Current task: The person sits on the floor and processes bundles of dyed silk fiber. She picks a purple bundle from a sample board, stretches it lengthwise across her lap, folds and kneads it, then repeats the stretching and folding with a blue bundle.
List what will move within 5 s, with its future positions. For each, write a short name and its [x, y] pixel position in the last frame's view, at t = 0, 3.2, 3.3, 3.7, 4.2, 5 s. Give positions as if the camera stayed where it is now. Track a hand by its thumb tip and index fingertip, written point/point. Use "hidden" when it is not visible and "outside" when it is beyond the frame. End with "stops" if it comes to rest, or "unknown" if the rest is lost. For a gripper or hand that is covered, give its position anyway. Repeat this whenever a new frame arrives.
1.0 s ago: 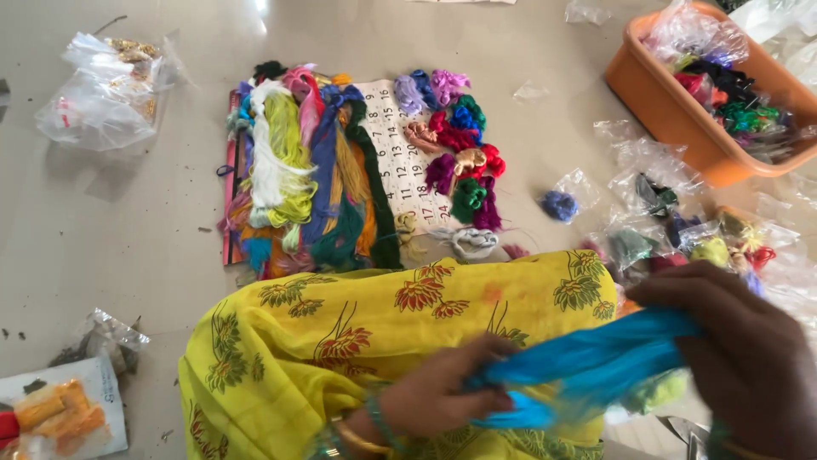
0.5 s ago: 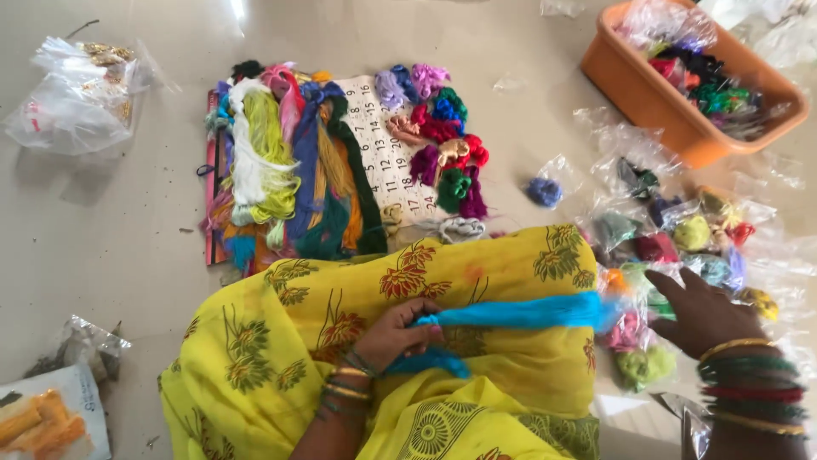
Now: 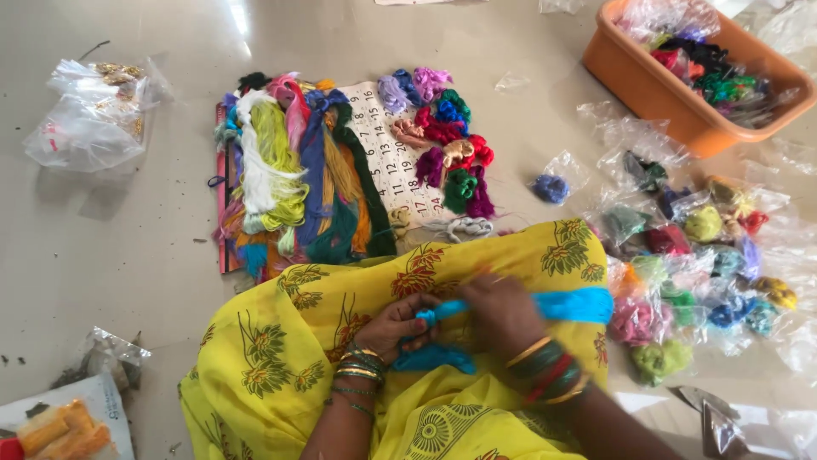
turquoise blue silk thread bundle: [460, 308] [506, 303] [498, 302] [492, 285] [527, 266] [543, 278]
left hand: [423, 322]/[438, 309] [438, 313]/[452, 302] [442, 314]/[455, 303] [455, 294]/[461, 287] [483, 289]/[477, 279] [499, 294]/[488, 274]

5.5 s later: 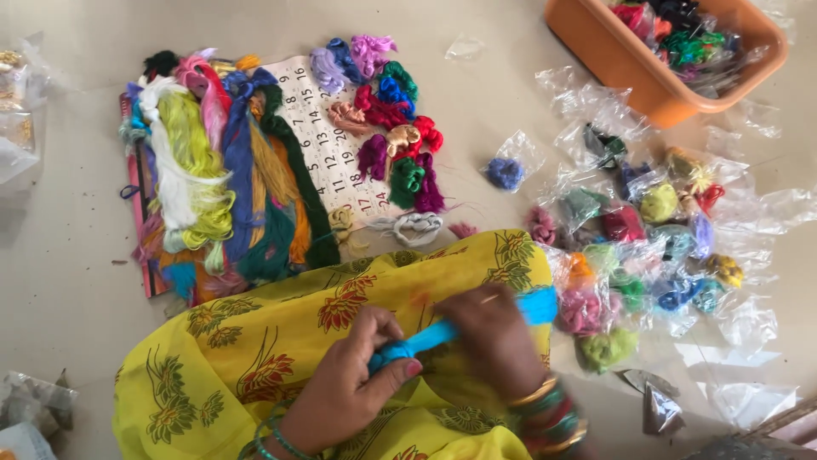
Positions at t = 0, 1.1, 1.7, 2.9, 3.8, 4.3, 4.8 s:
turquoise blue silk thread bundle: [437, 335] [452, 318] [455, 317] [431, 338] [432, 333] [468, 341] [436, 350]
left hand: [417, 366]/[396, 333] [391, 360]/[374, 335] [416, 357]/[398, 328] [413, 376]/[401, 334] [401, 374]/[394, 326] [386, 382]/[374, 342] [403, 386]/[392, 339]
right hand: [453, 335]/[438, 308] [537, 300]/[528, 272] [500, 333]/[490, 273] [446, 349]/[419, 314] [447, 342]/[429, 299] [583, 301]/[559, 282] [439, 371]/[424, 298]

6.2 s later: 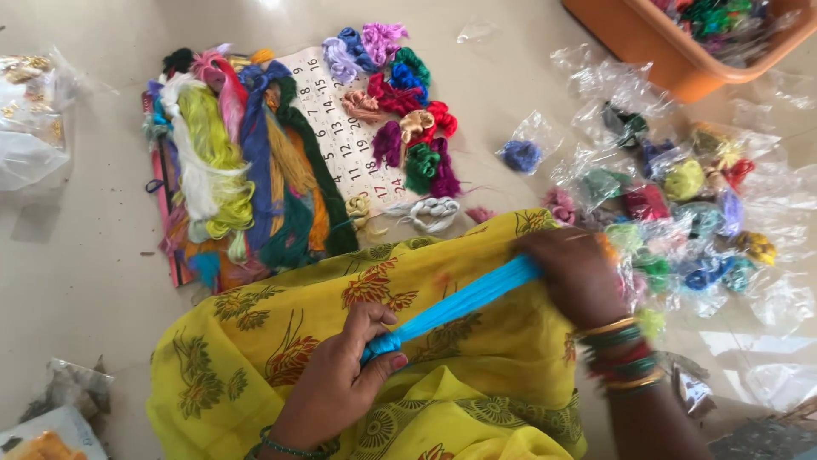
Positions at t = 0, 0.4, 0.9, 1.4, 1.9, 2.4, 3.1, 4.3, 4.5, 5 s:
turquoise blue silk thread bundle: [453, 307] [480, 303] [453, 313] [486, 309] [431, 334] [490, 299] [446, 310] [470, 300] [483, 295] [447, 329]
left hand: [403, 354]/[388, 321] [431, 357]/[416, 322] [420, 368]/[401, 335] [419, 359]/[409, 333] [423, 367]/[406, 333] [424, 359]/[412, 328] [397, 358]/[382, 337] [397, 357]/[383, 334] [407, 357]/[393, 333] [419, 374]/[406, 335]
right hand: [537, 265]/[518, 244] [600, 309]/[601, 252] [474, 299]/[462, 267] [600, 289]/[595, 251] [442, 343]/[434, 317] [612, 263]/[602, 252] [506, 289]/[487, 267] [566, 261]/[555, 241] [614, 260]/[599, 239] [458, 309]/[435, 279]

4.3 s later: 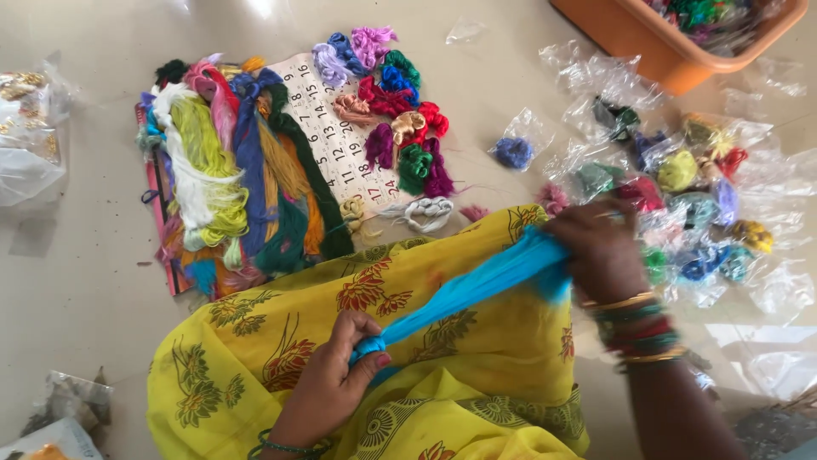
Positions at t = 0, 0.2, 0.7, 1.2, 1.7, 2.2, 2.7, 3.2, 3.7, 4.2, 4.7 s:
turquoise blue silk thread bundle: [460, 294] [474, 289] [436, 322] [465, 300] [443, 317] [433, 303] [401, 308] [418, 299] [420, 301] [373, 315] [431, 304]
left hand: [388, 353]/[374, 331] [398, 352]/[383, 329] [409, 369]/[394, 330] [376, 346]/[371, 315] [386, 347]/[391, 321] [345, 337]/[354, 317] [339, 330]/[350, 312] [340, 328]/[349, 313] [339, 328]/[351, 309] [335, 327]/[345, 309] [344, 327]/[351, 310]
right hand: [555, 250]/[543, 231] [605, 248]/[589, 229] [446, 302]/[422, 273] [586, 258]/[585, 244] [470, 329]/[472, 254] [557, 284]/[538, 266] [445, 312]/[430, 264] [516, 271]/[502, 255] [561, 303]/[568, 235] [404, 317]/[378, 292] [615, 282]/[609, 262]

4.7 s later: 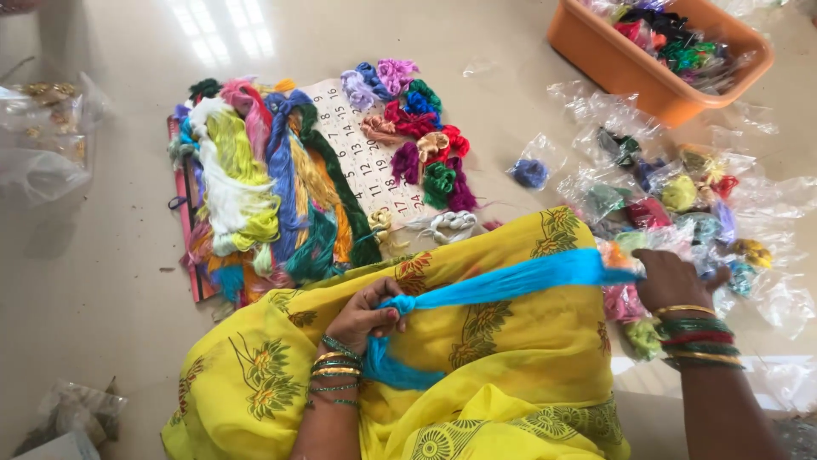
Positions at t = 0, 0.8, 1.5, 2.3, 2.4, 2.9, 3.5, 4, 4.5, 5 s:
turquoise blue silk thread bundle: [483, 287] [464, 280] [473, 282] [483, 279] [480, 286] [470, 278] [486, 271] [453, 285] [481, 274] [486, 280]
right hand: [649, 273]/[640, 255] [548, 258]/[531, 243] [530, 292]/[524, 271] [647, 252]/[631, 250] [639, 278]/[625, 258] [434, 309]/[421, 269] [633, 256]/[630, 230] [472, 301]/[446, 264] [608, 245]/[586, 227] [683, 311]/[677, 271]

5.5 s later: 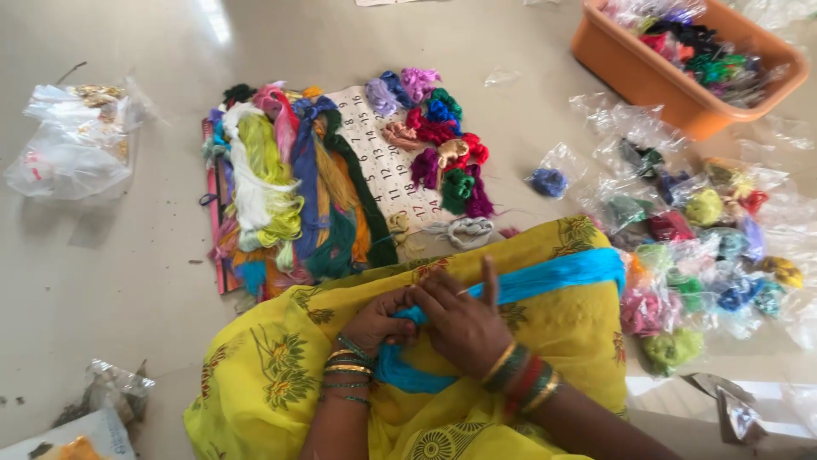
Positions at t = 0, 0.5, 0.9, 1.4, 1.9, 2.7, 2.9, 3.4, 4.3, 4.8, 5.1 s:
turquoise blue silk thread bundle: [479, 293] [501, 288] [493, 294] [482, 290] [497, 299] [494, 291] [500, 293] [454, 305] [496, 291] [477, 293] [486, 313]
left hand: [413, 325]/[415, 306] [416, 325]/[414, 313] [409, 322]/[410, 309] [410, 327]/[409, 313] [411, 328]/[409, 314] [414, 330]/[412, 314] [415, 329]/[414, 314] [412, 326]/[413, 310] [416, 317]/[416, 304] [451, 323]/[450, 313] [470, 319]/[468, 309]
right hand: [444, 324]/[430, 285] [647, 269]/[642, 260] [579, 290]/[598, 245] [552, 263]/[546, 249] [661, 304]/[681, 259] [623, 247]/[608, 225] [663, 264]/[652, 251] [472, 315]/[465, 278] [591, 304]/[584, 285] [486, 322]/[490, 312] [490, 327]/[478, 303]

